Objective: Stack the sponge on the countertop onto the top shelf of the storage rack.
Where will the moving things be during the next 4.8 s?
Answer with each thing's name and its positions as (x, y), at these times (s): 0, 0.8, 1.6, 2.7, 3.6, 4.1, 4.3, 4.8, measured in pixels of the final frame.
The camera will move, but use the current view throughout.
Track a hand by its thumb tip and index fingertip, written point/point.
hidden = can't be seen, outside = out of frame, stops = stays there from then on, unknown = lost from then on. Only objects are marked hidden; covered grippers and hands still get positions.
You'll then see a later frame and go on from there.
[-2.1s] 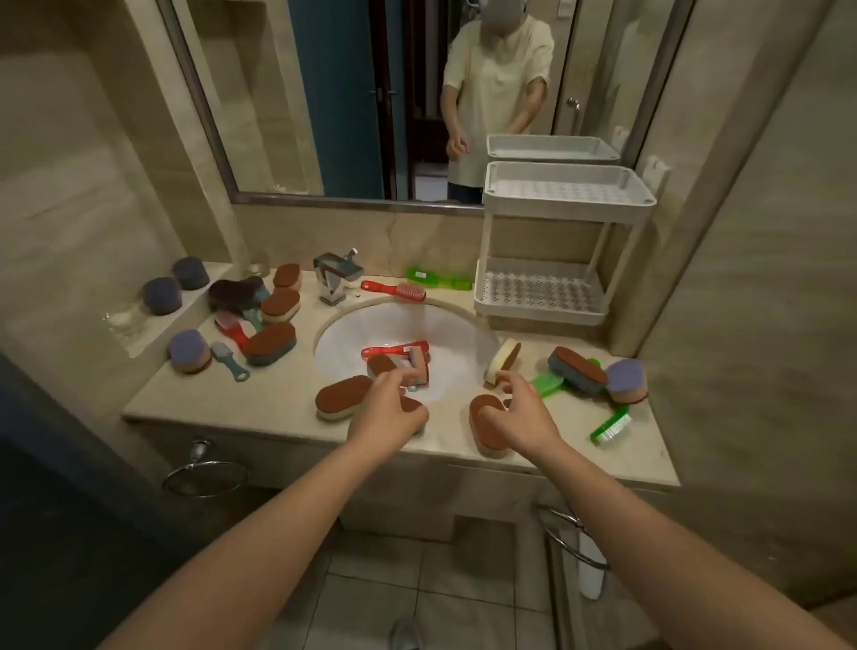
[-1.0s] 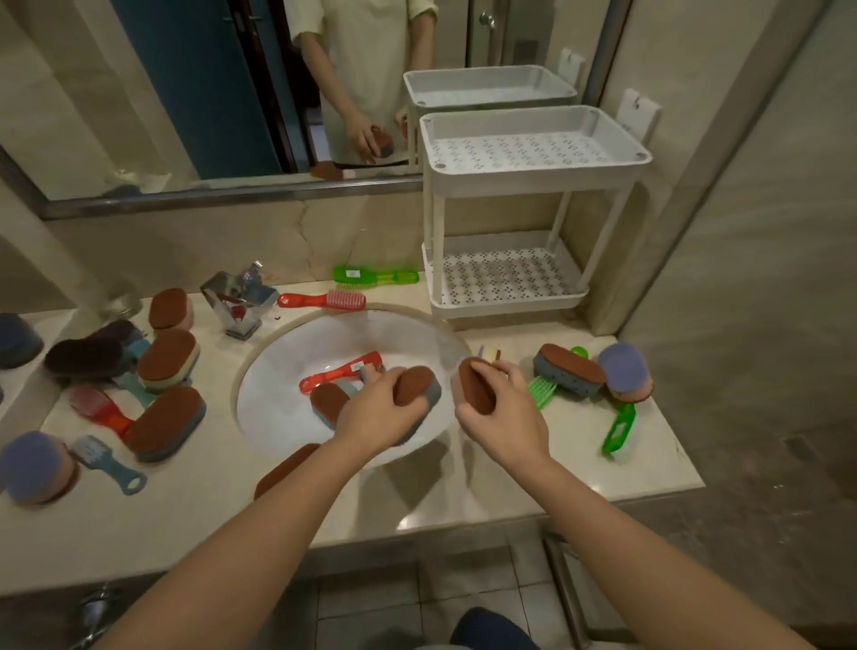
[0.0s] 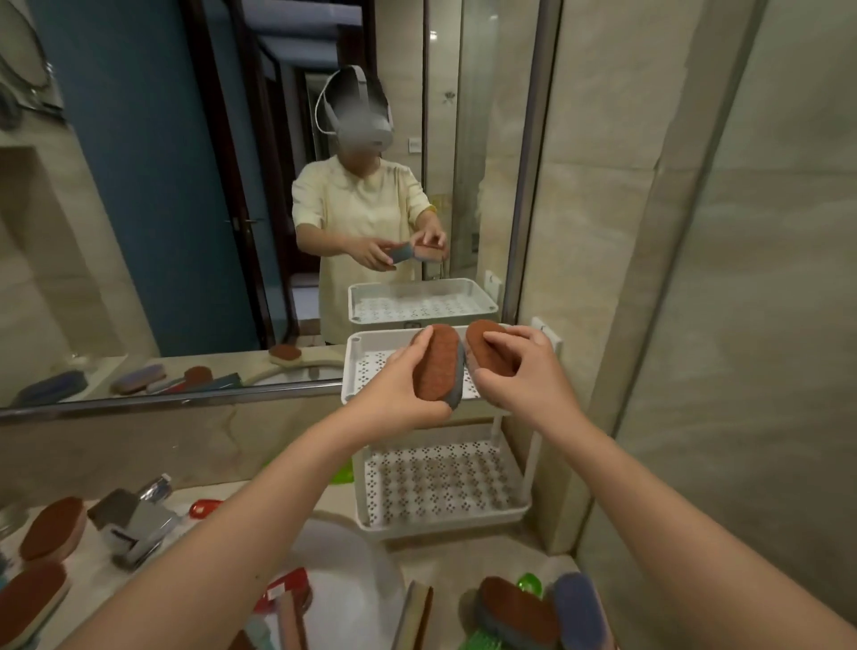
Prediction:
brown-topped dark blue sponge: (439, 365) (452, 351) stops
brown-topped yellow sponge: (414, 617) (414, 617) (414, 617) (414, 617) (429, 613) (422, 531) (415, 506) (403, 428)
brown-topped blue sponge: (517, 614) (517, 614) (517, 614) (517, 614) (493, 602) (463, 525) (460, 498) (450, 413)
left hand: (453, 409)/(434, 323) (475, 366)/(440, 324) (466, 370)/(464, 341) (442, 584)/(460, 555) (425, 636)/(409, 600) (409, 535)/(411, 500) (405, 508)/(409, 478) (431, 466)/(394, 395)
right hand: (473, 367)/(483, 331) (478, 349)/(485, 342) (485, 355)/(485, 351) (496, 580)/(479, 570) (503, 629)/(508, 589) (455, 528)/(474, 507) (449, 506)/(469, 479) (444, 438)/(457, 398)

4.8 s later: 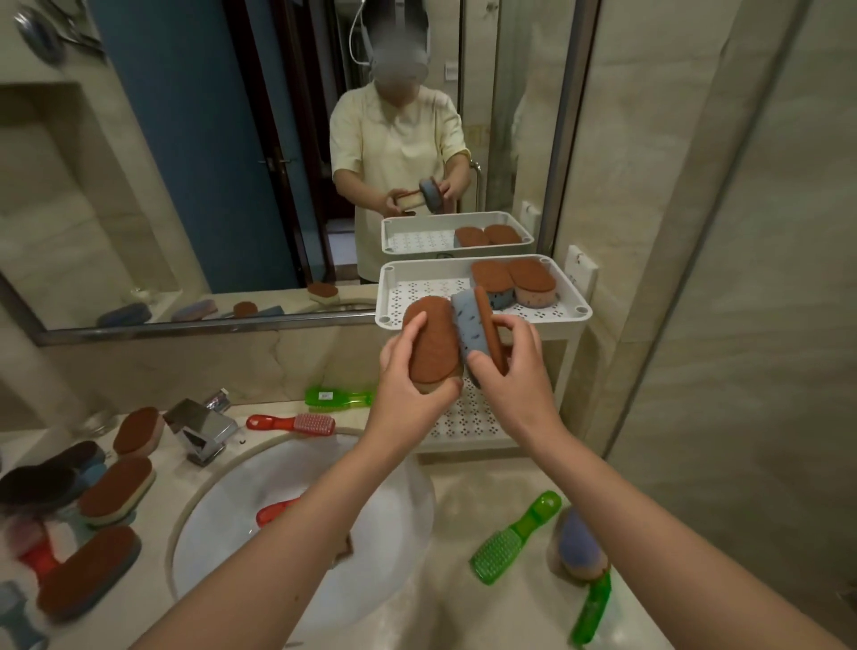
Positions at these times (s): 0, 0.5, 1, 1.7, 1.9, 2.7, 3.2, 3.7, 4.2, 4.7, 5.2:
brown-topped yellow sponge: (433, 343) (418, 285) (411, 284) stops
brown-topped blue sponge: (478, 331) (456, 275) (452, 279) stops
pink sponge with purple and brown faces: (581, 543) (581, 543) (581, 543) (581, 543) (581, 543) (581, 543) (581, 543) (586, 529) (541, 505) (410, 512) (226, 572)
left hand: (459, 378)/(425, 313) (444, 296)/(413, 266) (432, 289)/(403, 269) (424, 295)/(405, 270) (415, 294)/(413, 267) (448, 331)/(458, 309) (538, 476)/(549, 465) (570, 542)/(567, 520) (534, 495)/(530, 499) (417, 504)/(416, 508) (230, 565)/(225, 567)
right hand: (472, 351)/(486, 316) (457, 287)/(467, 262) (448, 288)/(459, 271) (458, 298)/(452, 279) (463, 291)/(456, 280) (498, 330)/(486, 309) (572, 492)/(572, 456) (602, 553)/(602, 525) (561, 510)/(561, 476) (440, 505)/(424, 480) (284, 578)/(267, 554)

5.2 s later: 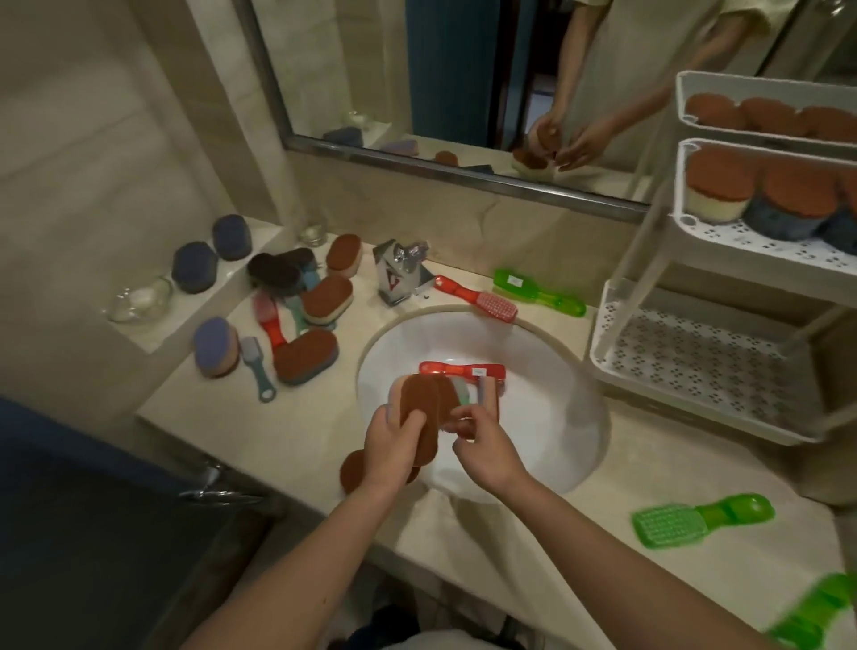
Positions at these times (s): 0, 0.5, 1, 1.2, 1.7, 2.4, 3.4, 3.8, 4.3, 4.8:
pink sponge with purple and brown faces: (415, 415) (325, 412) (345, 385) (390, 360) (538, 300) outside (803, 232) (769, 231) stops
brown-topped yellow sponge: (362, 470) (377, 472) (424, 386) (458, 358) (590, 314) outside outside outside stops
left hand: (419, 411)/(412, 409) (337, 408)/(332, 406) (350, 375)/(336, 361) (394, 350)/(380, 336) (555, 290)/(551, 292) outside/(848, 120) (823, 233)/(843, 200) (756, 265)/(798, 209) (558, 347)/(576, 295) (455, 370)/(463, 343)
right hand: (459, 443)/(448, 415) (359, 488)/(365, 436) (388, 381)/(428, 372) (430, 355)/(463, 344) (594, 291)/(598, 285) outside outside (849, 305)/(835, 276) (611, 372)/(590, 345) (502, 365)/(495, 359)

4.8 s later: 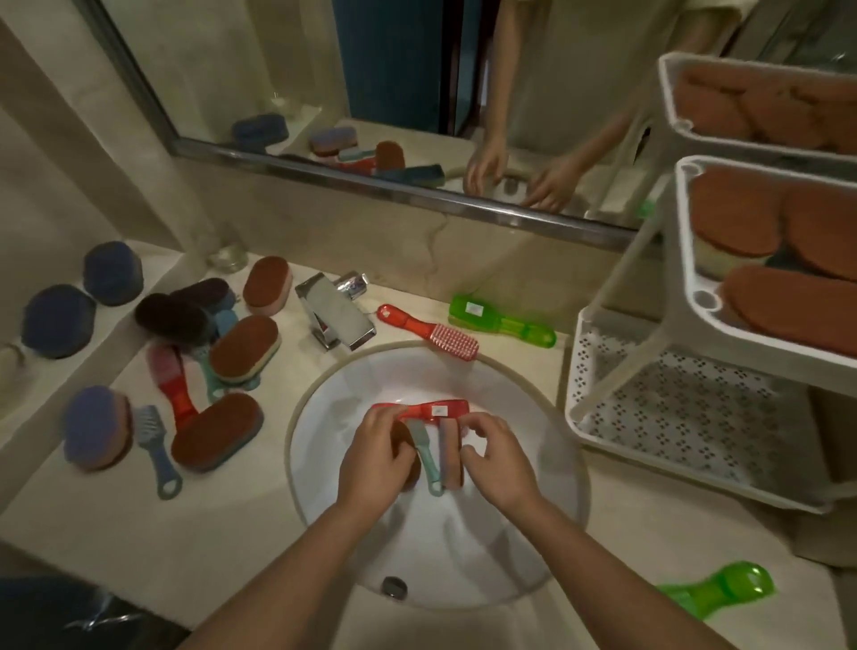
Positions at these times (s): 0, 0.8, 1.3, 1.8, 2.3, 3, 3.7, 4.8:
brown-topped blue sponge: (404, 449) (400, 449) (420, 461) (457, 482) (568, 545) outside outside outside
pink sponge with purple and brown faces: (450, 452) (452, 442) (461, 456) (505, 484) (634, 564) outside outside outside
left hand: (407, 441)/(414, 407) (412, 467)/(385, 413) (421, 453)/(424, 424) (441, 456)/(432, 436) (553, 514)/(529, 489) outside outside outside
right hand: (464, 433)/(454, 427) (442, 452)/(456, 448) (455, 449)/(474, 452) (500, 469)/(496, 463) (650, 567)/(621, 548) outside outside outside

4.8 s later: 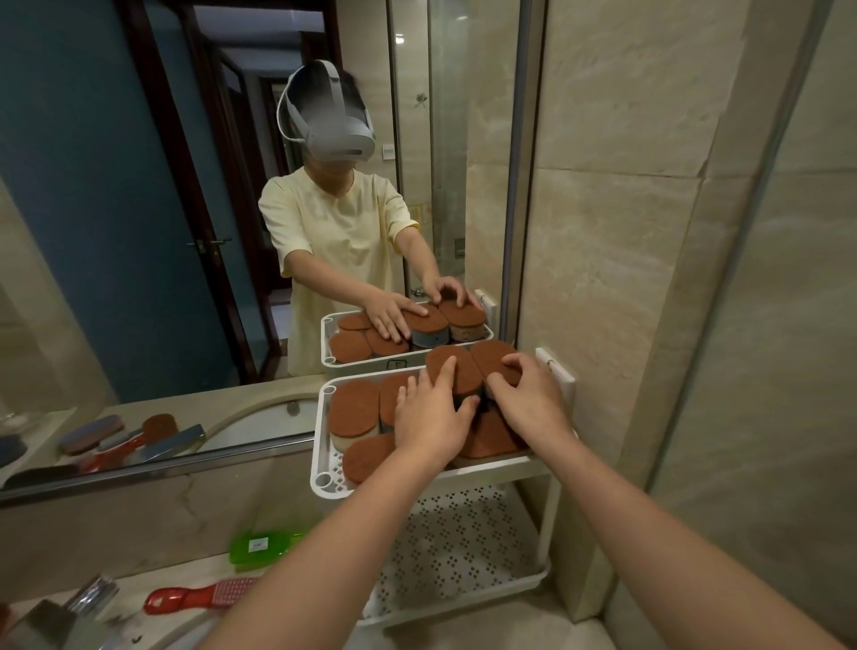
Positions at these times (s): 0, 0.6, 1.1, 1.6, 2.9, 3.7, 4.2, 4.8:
left hand: (475, 392)/(446, 350) (464, 413)/(422, 357) (309, 585)/(300, 532) outside outside outside outside outside
right hand: (493, 371)/(502, 356) (496, 403)/(491, 367) (368, 558)/(350, 516) outside outside outside outside outside

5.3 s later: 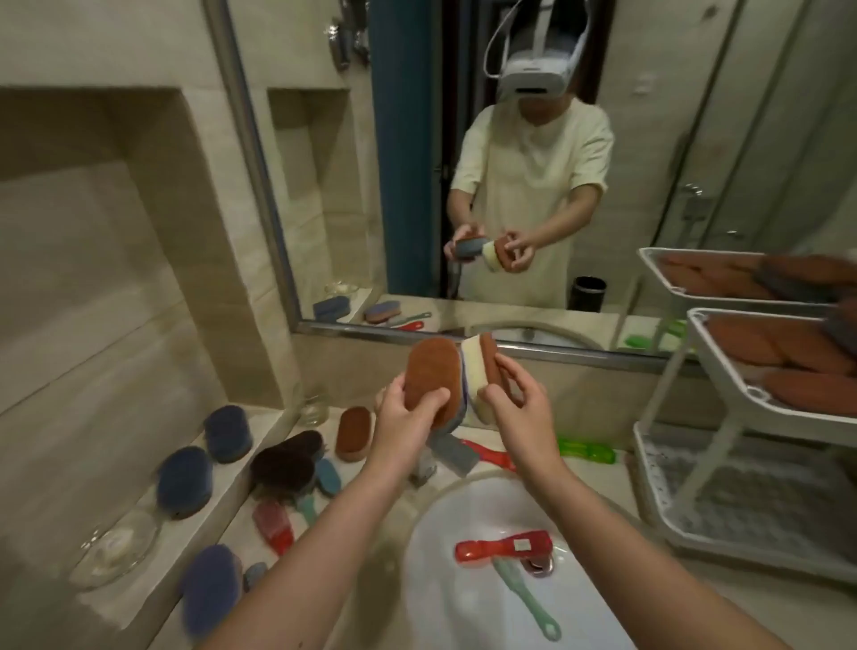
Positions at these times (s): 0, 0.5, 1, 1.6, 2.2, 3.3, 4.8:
brown-topped blue sponge: (435, 381) (676, 338) (836, 311) (790, 308) (798, 320) (824, 335) hidden
brown-topped yellow sponge: (483, 375) (721, 331) outside (828, 315) (826, 323) outside hidden
left hand: (445, 385)/(418, 366) (684, 383)/(642, 309) (827, 343)/(776, 285) (783, 333)/(744, 288) (784, 341)/(742, 288) (538, 458)/(544, 422) (195, 575)/(191, 571)
right hand: (483, 388)/(490, 353) (709, 349)/(730, 312) outside (812, 319)/(817, 298) (809, 335)/(812, 314) (598, 429)/(577, 404) (231, 566)/(232, 543)

